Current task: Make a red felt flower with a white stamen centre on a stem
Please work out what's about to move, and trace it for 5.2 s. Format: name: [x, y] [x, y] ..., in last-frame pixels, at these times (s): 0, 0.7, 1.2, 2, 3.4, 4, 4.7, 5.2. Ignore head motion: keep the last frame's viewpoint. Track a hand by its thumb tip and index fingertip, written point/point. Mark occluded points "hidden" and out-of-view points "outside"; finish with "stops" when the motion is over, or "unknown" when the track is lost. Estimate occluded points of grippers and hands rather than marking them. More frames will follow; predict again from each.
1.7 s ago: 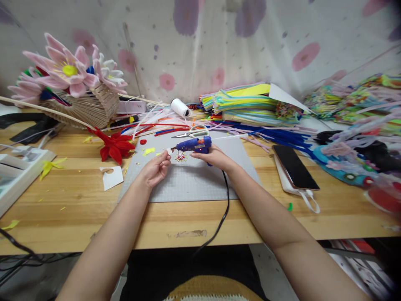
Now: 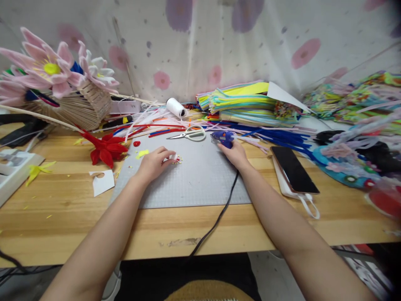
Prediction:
left hand: [174, 159]/[175, 154] [173, 156]/[177, 156] [173, 157]/[177, 157] [173, 158]/[177, 159] [164, 168]/[171, 146] [165, 167]/[171, 149] [165, 167]/[173, 149] [164, 167]/[172, 144]
right hand: [218, 144]/[222, 142] [218, 145]/[222, 142] [218, 144]/[221, 141] [223, 152]/[230, 148] [183, 162]/[177, 159] stops

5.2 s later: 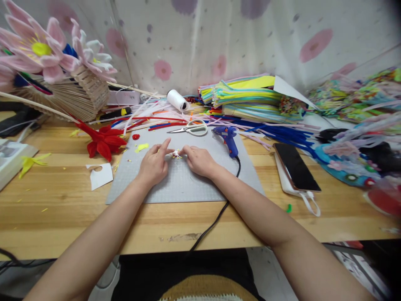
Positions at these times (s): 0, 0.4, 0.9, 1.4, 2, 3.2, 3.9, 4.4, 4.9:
left hand: [164, 162]/[172, 137] [166, 160]/[174, 143] stops

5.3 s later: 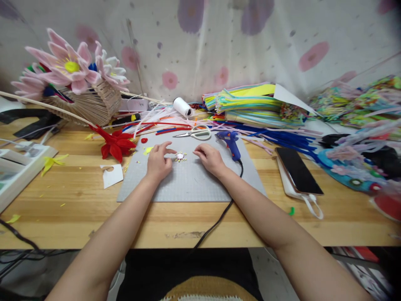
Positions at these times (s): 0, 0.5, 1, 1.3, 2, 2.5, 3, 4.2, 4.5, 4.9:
red flower centre with white stamens: [180, 157] [180, 157] [178, 158] [178, 158] [177, 155] [176, 154] [175, 152] [166, 153] [169, 156] [171, 157]
white-handled scissors: [195, 134] [195, 134] [195, 134] [195, 134] [195, 134] [195, 134] [195, 134] [195, 147] [199, 156] [198, 157]
left hand: [166, 159]/[172, 142] [165, 149]/[162, 145] [162, 152]/[158, 137] [162, 154]/[161, 139] [177, 153]/[170, 146] [177, 156]/[166, 141] [177, 154]/[168, 144] [170, 157]/[163, 142] [172, 160]/[168, 142] [173, 160]/[170, 142]
right hand: [196, 151]/[195, 152] [186, 156]/[184, 154] [182, 154]/[180, 151] [181, 161]/[176, 154] [179, 154]/[181, 143] [177, 157]/[180, 145] [180, 155]/[181, 145] [196, 153]/[200, 146] [197, 161]/[204, 156] [198, 162]/[203, 156]

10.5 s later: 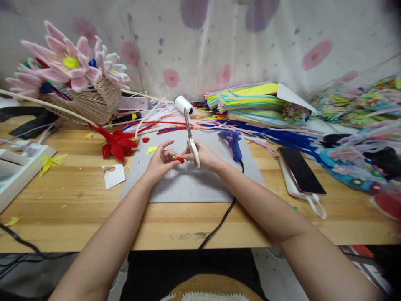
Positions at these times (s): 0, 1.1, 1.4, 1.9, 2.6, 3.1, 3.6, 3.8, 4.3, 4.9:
red flower centre with white stamens: [179, 158] [178, 159] [176, 156] [172, 153] [173, 154] stops
white-handled scissors: [190, 140] [191, 139] [207, 137] [206, 150] [201, 157] stops
left hand: [181, 162]/[173, 143] [181, 162]/[174, 144] [178, 160]/[172, 143] [175, 155]/[167, 141] [176, 157]/[168, 142] stops
right hand: [180, 159]/[188, 150] [183, 157]/[189, 149] [197, 153]/[200, 147] [208, 156]/[210, 152] [200, 165]/[206, 159] stops

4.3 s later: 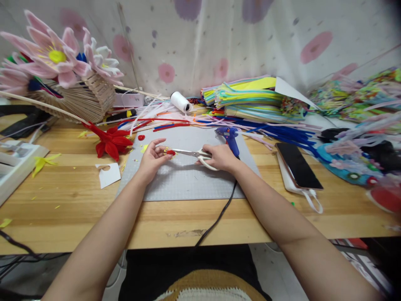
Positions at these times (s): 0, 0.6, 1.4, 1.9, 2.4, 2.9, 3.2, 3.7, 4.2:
red flower centre with white stamens: [170, 152] [171, 153] [169, 150] [169, 150] [171, 152] [185, 157] [187, 155] stops
white-handled scissors: [197, 155] [199, 155] [199, 153] [200, 149] [197, 148] stops
left hand: [173, 156]/[165, 140] [173, 156]/[166, 141] [169, 151]/[164, 143] [169, 151]/[164, 144] [174, 151]/[167, 143] [187, 159]/[176, 138] [185, 156]/[176, 143] [186, 156]/[176, 146] [182, 155]/[175, 145]
right hand: [196, 162]/[203, 156] [196, 161]/[204, 156] [196, 159]/[204, 155] [199, 156]/[205, 151] [203, 152]/[201, 145] [186, 157]/[189, 142] [189, 153]/[193, 139] [186, 158]/[189, 142] [187, 156]/[190, 139]

